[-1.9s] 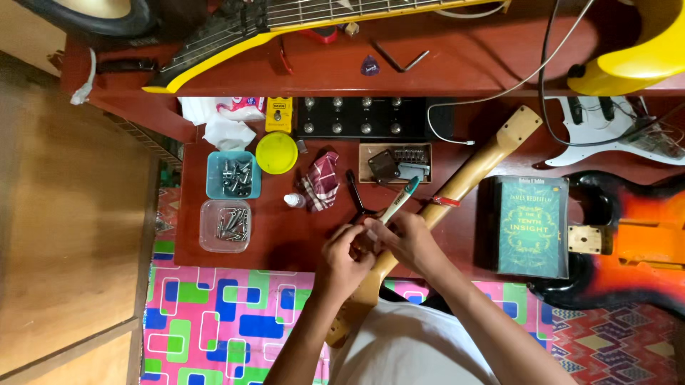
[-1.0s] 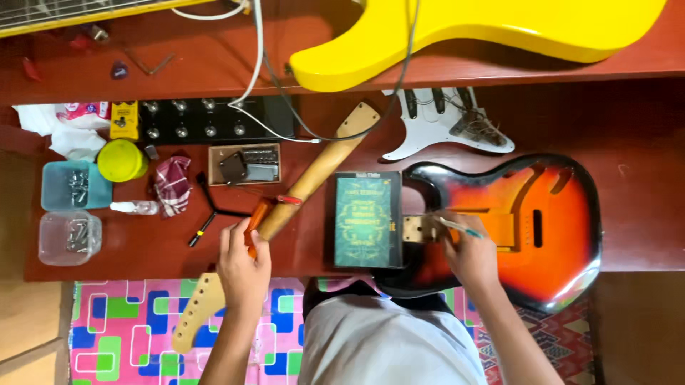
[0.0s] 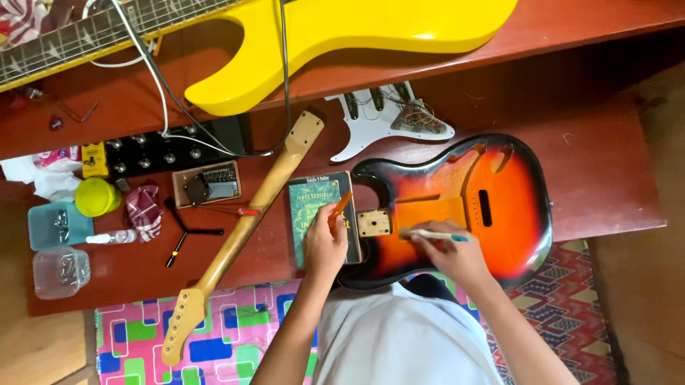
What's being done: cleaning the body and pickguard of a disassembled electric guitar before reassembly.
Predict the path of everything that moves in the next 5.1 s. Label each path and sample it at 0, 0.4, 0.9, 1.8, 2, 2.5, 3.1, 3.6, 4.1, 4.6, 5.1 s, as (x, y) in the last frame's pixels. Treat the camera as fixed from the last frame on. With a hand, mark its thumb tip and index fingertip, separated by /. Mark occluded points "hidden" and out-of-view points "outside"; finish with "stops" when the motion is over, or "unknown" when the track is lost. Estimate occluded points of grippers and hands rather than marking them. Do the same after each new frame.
small paintbrush with white and teal handle: (435, 235) (447, 219) (434, 215) (439, 221) (424, 227) (451, 226) (499, 174) (522, 168) (510, 169) (478, 195) (472, 190)
translucent orange-handled screwdriver: (339, 210) (232, 210) (213, 220) stops
maroon and white plaid cloth: (143, 212) (143, 212) (143, 212) (96, 268) (126, 264) (349, 224) (405, 234) (380, 218) (357, 204) (367, 230) (328, 220)
small clear spray bottle with white top: (112, 237) (112, 237) (112, 237) (112, 237) (100, 243) (345, 212) (456, 188) (426, 176) (360, 188) (364, 190) (328, 205)
left hand: (338, 219)/(337, 206) (219, 222)/(220, 210) (183, 232)/(184, 212) (90, 236)/(38, 252) (94, 235)/(97, 250) (349, 212)/(346, 201) (469, 191)/(454, 184) (437, 177)/(428, 164) (370, 189)/(358, 180) (368, 238)/(362, 214) (338, 208)/(327, 198)
right hand: (409, 236)/(413, 230) (423, 222)/(441, 237) (411, 218)/(421, 226) (417, 217)/(421, 224) (412, 233)/(409, 222) (423, 224)/(429, 224) (468, 179)/(473, 177) (491, 171)/(493, 160) (493, 167)/(496, 164) (461, 190)/(456, 185) (454, 185)/(453, 180)

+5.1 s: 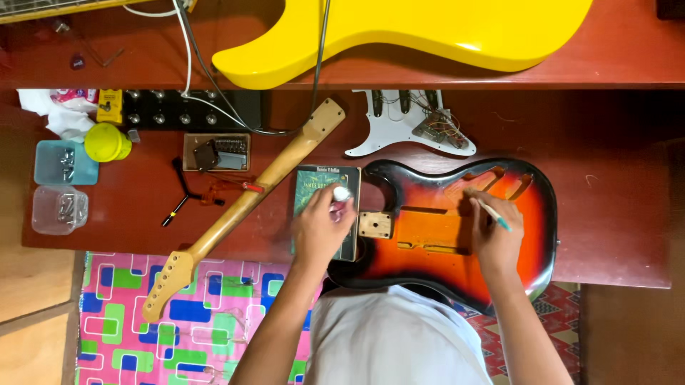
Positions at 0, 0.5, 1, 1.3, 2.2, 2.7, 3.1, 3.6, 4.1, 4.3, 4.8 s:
small paintbrush with white and teal handle: (489, 211) (483, 207) (428, 236) (434, 237) (388, 216) (452, 221) (483, 195) (369, 179) (270, 162) stops
maroon and white plaid cloth: (337, 210) (277, 222) (306, 246) (362, 207) (339, 191) (350, 193) (387, 222) (367, 276) (294, 227) (301, 217) (435, 251)
small clear spray bottle with white top: (340, 196) (282, 205) (285, 197) (285, 197) (285, 197) (285, 197) (285, 197) (285, 197) (285, 197) (285, 197) (289, 204)
left hand: (349, 200)/(341, 189) (291, 212)/(284, 194) (308, 256)/(298, 235) (359, 210)/(350, 204) (337, 201)/(337, 177) (352, 218)/(355, 190) (372, 233)/(387, 216) (353, 262)/(353, 247) (296, 222)/(294, 217) (292, 218)/(282, 206) (279, 208)/(278, 189)
right hand: (472, 201)/(472, 196) (457, 202)/(461, 197) (405, 232)/(403, 227) (408, 240)/(409, 236) (375, 227)/(376, 222) (435, 218)/(434, 217) (470, 196)/(470, 190) (365, 210)/(386, 221) (289, 179)/(296, 192) (300, 237)/(302, 226) (451, 240)/(455, 233)

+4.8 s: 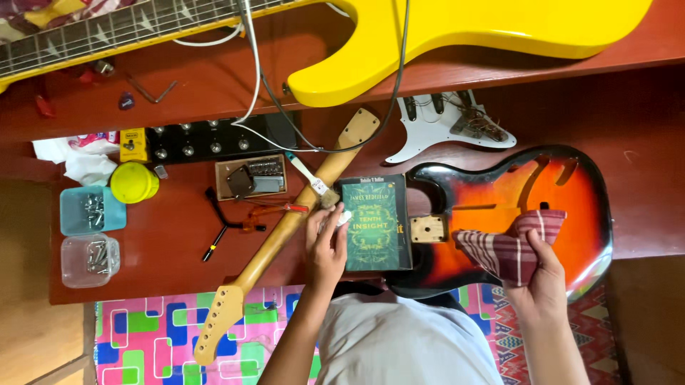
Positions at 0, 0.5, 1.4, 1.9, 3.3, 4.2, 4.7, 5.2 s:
maroon and white plaid cloth: (511, 246) (542, 220) (456, 219) (574, 228) (670, 203) outside outside outside
small clear spray bottle with white top: (341, 219) (360, 226) (394, 239) hidden hidden (565, 193) (592, 206) (639, 185)
left hand: (344, 224)/(341, 206) (433, 243)/(443, 218) (407, 250)/(406, 224) (473, 242)/(478, 214) (573, 175)/(569, 160) (606, 199)/(616, 174) (650, 185)/(648, 181) (660, 235)/(651, 191)
right hand: (529, 232)/(527, 225) (566, 204)/(552, 210) (449, 248)/(440, 229) (627, 236)/(612, 226) outside outside outside outside

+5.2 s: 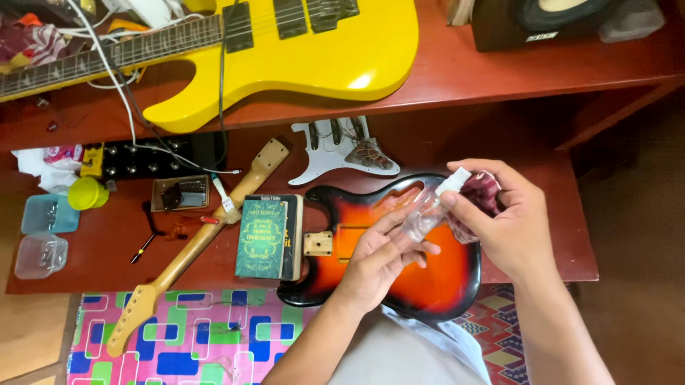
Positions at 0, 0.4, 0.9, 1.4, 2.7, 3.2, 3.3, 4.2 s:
maroon and white plaid cloth: (476, 202) (412, 233) (383, 264) (376, 273) (449, 260) (445, 248) (453, 242) (438, 188)
small clear spray bottle with white top: (435, 205) (389, 226) (364, 246) (358, 250) (344, 239) (367, 227) (373, 224) (412, 203)
left hand: (402, 242)/(416, 207) (361, 249)/(388, 242) (341, 260)/(366, 265) (338, 259)/(371, 269) (355, 247)/(349, 219) (357, 257)/(357, 238) (372, 248)/(374, 227) (415, 213)/(413, 185)
right hand: (443, 197)/(453, 166) (388, 210)/(401, 195) (367, 239)/(377, 217) (366, 242)/(366, 218) (467, 227)/(456, 222) (462, 212)/(449, 209) (477, 208)/(468, 202) (442, 201)/(440, 200)

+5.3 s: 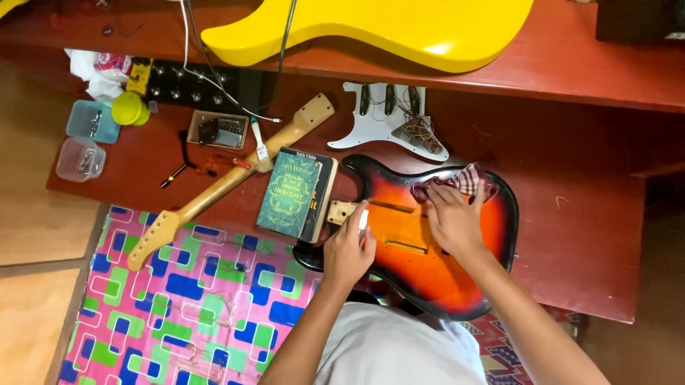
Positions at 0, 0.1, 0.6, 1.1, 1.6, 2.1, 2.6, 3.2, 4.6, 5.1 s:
maroon and white plaid cloth: (454, 186) (445, 189) (481, 222) (405, 207) (390, 219) (422, 215) (452, 182) (392, 217) (385, 285) (435, 192)
small clear spray bottle with white top: (363, 221) (367, 219) (347, 218) (328, 218) (315, 219) hidden hidden (347, 223) (345, 223) (351, 226)
left hand: (367, 231)/(366, 202) (372, 229)/(372, 200) (418, 219)/(429, 204) (331, 228)/(337, 208) (319, 227)/(327, 210) (339, 224)/(349, 205) (411, 213)/(423, 192) (350, 233)/(356, 209) (347, 231)/(349, 209) (351, 232)/(356, 210)
right hand: (429, 202)/(428, 192) (418, 206)/(415, 199) (509, 236)/(501, 239) (400, 214)/(388, 219) (392, 233)/(383, 236) (441, 240)/(430, 236) (439, 199)/(444, 190) (371, 239)/(377, 230) (397, 259)/(399, 275) (422, 219)/(420, 207)

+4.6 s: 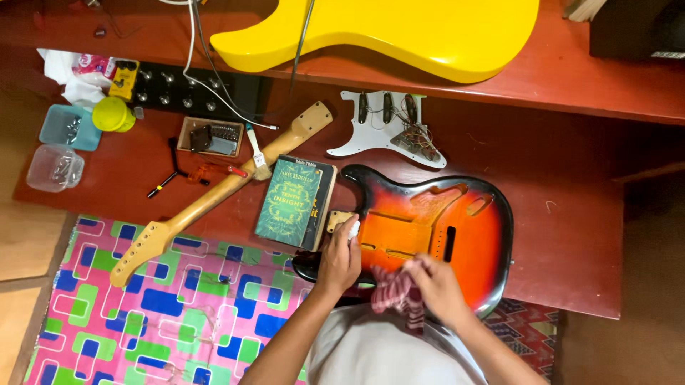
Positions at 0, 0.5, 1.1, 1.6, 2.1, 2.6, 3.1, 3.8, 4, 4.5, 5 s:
maroon and white plaid cloth: (397, 292) (433, 200) (439, 198) (463, 203) (505, 190) (481, 200) (305, 224) (253, 191) (254, 199) stops
small clear spray bottle with white top: (353, 231) (356, 234) (357, 230) (356, 231) (357, 231) (360, 228) (286, 219) (247, 191) (240, 196) stops
white pickguard with pickups and wiring: (387, 128) (387, 128) (387, 128) (387, 128) (387, 128) (387, 128) (387, 128) (387, 128) (391, 139) (381, 141) (410, 218)
left hand: (354, 239)/(355, 217) (358, 240)/(363, 217) (359, 236)/(363, 214) (357, 237)/(362, 215) (359, 237)/(364, 216) (364, 235)/(368, 213) (287, 215)/(290, 207) (247, 190)/(248, 169) (286, 173)/(294, 160) (332, 156)/(332, 147) (347, 202)/(370, 181)
right hand: (407, 265)/(408, 281) (424, 226)/(421, 214) (429, 213)/(451, 201) (475, 197)/(480, 197) (533, 198)/(526, 201) (480, 210)/(484, 215) (294, 248)/(286, 242) (438, 135)/(443, 144) (426, 132)/(431, 140) (414, 145)/(414, 145) (412, 277)/(414, 280)

